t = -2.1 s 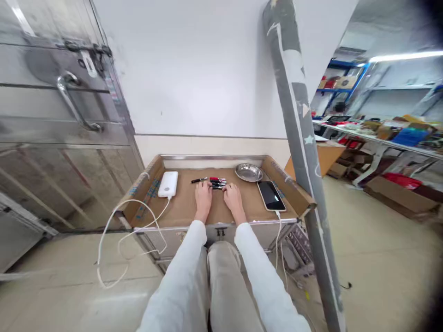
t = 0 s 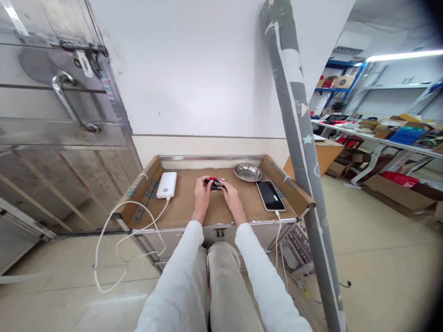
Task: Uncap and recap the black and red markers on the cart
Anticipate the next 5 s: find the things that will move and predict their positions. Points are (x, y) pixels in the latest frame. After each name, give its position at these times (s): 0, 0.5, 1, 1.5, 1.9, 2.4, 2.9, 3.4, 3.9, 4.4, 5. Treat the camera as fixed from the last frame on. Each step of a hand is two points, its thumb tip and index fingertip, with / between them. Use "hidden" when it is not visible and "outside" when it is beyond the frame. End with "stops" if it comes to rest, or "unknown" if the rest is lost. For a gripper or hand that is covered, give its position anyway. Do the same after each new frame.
left hand: (211, 181)/(208, 178) (206, 180)/(206, 177) (205, 180)/(205, 178) (219, 193)/(219, 193) (212, 190)/(214, 189) (214, 191)/(218, 191) (212, 192)/(215, 189) (197, 190)/(199, 187) (200, 190)/(202, 185) (202, 187)/(203, 185) (214, 191)/(216, 193)
right hand: (222, 187)/(218, 182) (221, 188)/(218, 185) (221, 187)/(217, 185) (228, 184)/(224, 182) (221, 190)/(216, 189) (220, 193)/(217, 192) (224, 191)/(217, 190) (231, 192)/(229, 185) (230, 192)/(226, 187) (229, 190)/(226, 187) (222, 192)/(221, 190)

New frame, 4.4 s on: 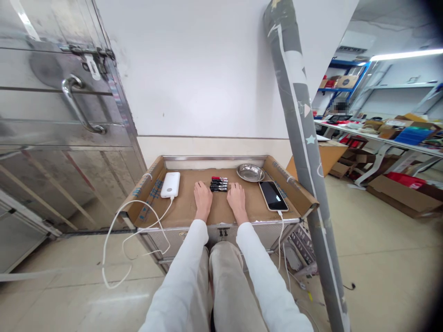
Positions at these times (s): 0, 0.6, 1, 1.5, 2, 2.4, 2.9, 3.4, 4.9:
black marker: (218, 190) (219, 188) (219, 187) (220, 187) (220, 186) (220, 188) (219, 186) (212, 186) (199, 189)
left hand: (205, 186)/(206, 185) (217, 191)/(219, 193) (215, 185)/(217, 183) (218, 187)/(222, 185) (217, 188)/(221, 184) (220, 192)/(221, 189) (219, 189)/(220, 187) (214, 187)/(216, 186) (215, 190)/(218, 188)
right hand: (232, 190)/(229, 187) (225, 192)/(224, 190) (225, 187)/(224, 186) (227, 186)/(224, 185) (223, 189)/(219, 187) (228, 186)/(226, 185) (229, 185)/(227, 185) (225, 191)/(219, 179) (228, 190)/(225, 187)

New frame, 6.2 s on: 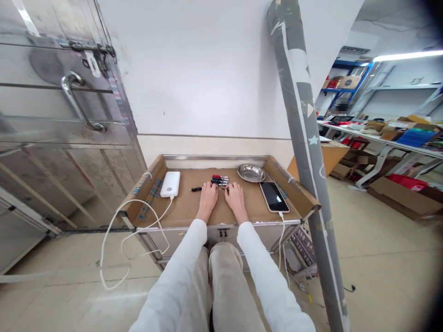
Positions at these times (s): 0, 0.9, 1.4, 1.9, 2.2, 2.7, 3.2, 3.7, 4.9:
black marker: (219, 185) (220, 186) (221, 185) (221, 186) (217, 186) (205, 187) (201, 186) stops
left hand: (216, 189)/(216, 188) (219, 190)/(219, 190) (220, 191)/(222, 185) (219, 190)/(219, 189) (217, 188)/(217, 188) (207, 191)/(205, 189) (204, 191)/(202, 187) (205, 191)/(204, 188) (217, 187)/(217, 187)
right hand: (228, 190)/(227, 189) (223, 190)/(222, 190) (231, 187)/(229, 186) (233, 187)/(231, 186) (226, 189)/(221, 182) (228, 189)/(225, 179) (229, 190)/(225, 183) (228, 190)/(225, 185) (227, 190)/(225, 188)

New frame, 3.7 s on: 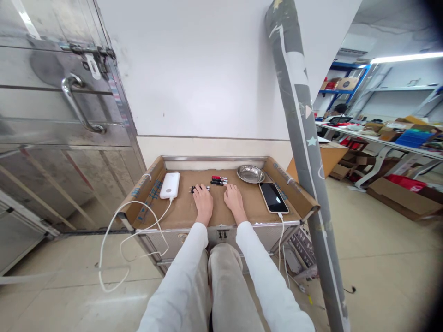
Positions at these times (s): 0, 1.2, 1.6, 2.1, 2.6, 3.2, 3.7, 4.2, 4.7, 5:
black marker: (219, 184) (220, 184) (220, 184) (220, 185) (222, 184) (220, 186) (202, 186) stops
left hand: (204, 192)/(203, 189) (217, 188)/(216, 188) (219, 190)/(219, 190) (219, 189)/(220, 186) (218, 190)/(221, 181) (221, 189)/(221, 186) (204, 189)/(204, 186) (204, 194)/(205, 191) (205, 192)/(207, 189) (206, 192)/(208, 190)
right hand: (228, 191)/(224, 186) (227, 191)/(225, 189) (226, 191)/(225, 190) (224, 191)/(223, 191) (229, 187)/(228, 187) (231, 186)/(229, 185) (225, 192)/(222, 178) (224, 190)/(222, 181) (222, 190)/(219, 181) (219, 189)/(216, 181)

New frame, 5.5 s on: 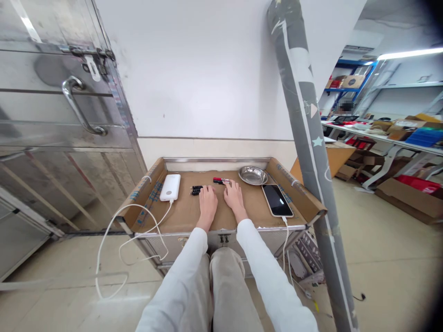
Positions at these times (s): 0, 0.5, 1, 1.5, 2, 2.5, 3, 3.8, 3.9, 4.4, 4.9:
black marker: (221, 183) (221, 186) (221, 188) (221, 184) (222, 184) (223, 183) (223, 193) (210, 187) (204, 187) stops
left hand: (211, 193)/(214, 191) (216, 188)/(218, 185) (215, 188)/(217, 184) (217, 188)/(219, 188) (221, 189)/(221, 189) (220, 189)/(223, 180) (227, 194)/(226, 192) (214, 190)/(213, 189) (208, 192)/(208, 190) stops

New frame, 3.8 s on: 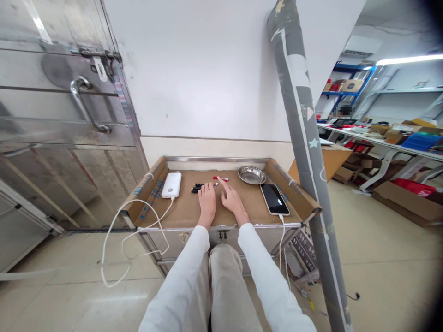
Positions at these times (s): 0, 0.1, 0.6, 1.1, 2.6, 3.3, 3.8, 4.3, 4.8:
red marker: (221, 179) (221, 179) (223, 179) (222, 180) (223, 187) (224, 188) (229, 181) (227, 186) (228, 189)
red marker: (221, 178) (221, 178) (221, 178) (221, 178) (221, 178) (221, 178) (221, 178) (222, 181) (225, 186)
left hand: (213, 189)/(212, 187) (208, 190)/(208, 188) (207, 193)/(206, 189) (210, 191)/(207, 187) (217, 189)/(219, 188) (218, 189)/(222, 187) (224, 185)/(224, 178) (224, 186)/(225, 181) (227, 192)/(228, 188)
right hand: (225, 193)/(219, 178) (225, 192)/(221, 178) (223, 190)/(221, 181) (221, 187)/(219, 181) (226, 188)/(224, 188) (225, 188)/(224, 189) (230, 182)/(229, 182) (229, 186)/(226, 185) (229, 187)/(227, 186)

